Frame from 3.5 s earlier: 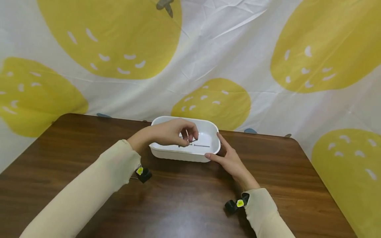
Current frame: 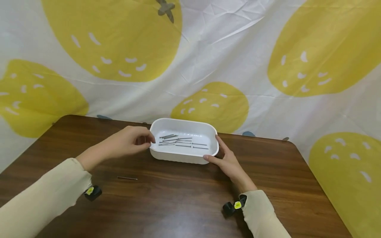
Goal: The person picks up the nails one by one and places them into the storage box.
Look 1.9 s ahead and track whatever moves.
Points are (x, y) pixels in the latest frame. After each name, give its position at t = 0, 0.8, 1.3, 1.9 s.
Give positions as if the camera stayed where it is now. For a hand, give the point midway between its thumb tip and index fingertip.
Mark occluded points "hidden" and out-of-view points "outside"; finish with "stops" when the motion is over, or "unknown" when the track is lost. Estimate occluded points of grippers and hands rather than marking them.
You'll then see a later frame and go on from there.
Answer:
left hand: (156, 143) (136, 172) (135, 174) (143, 165)

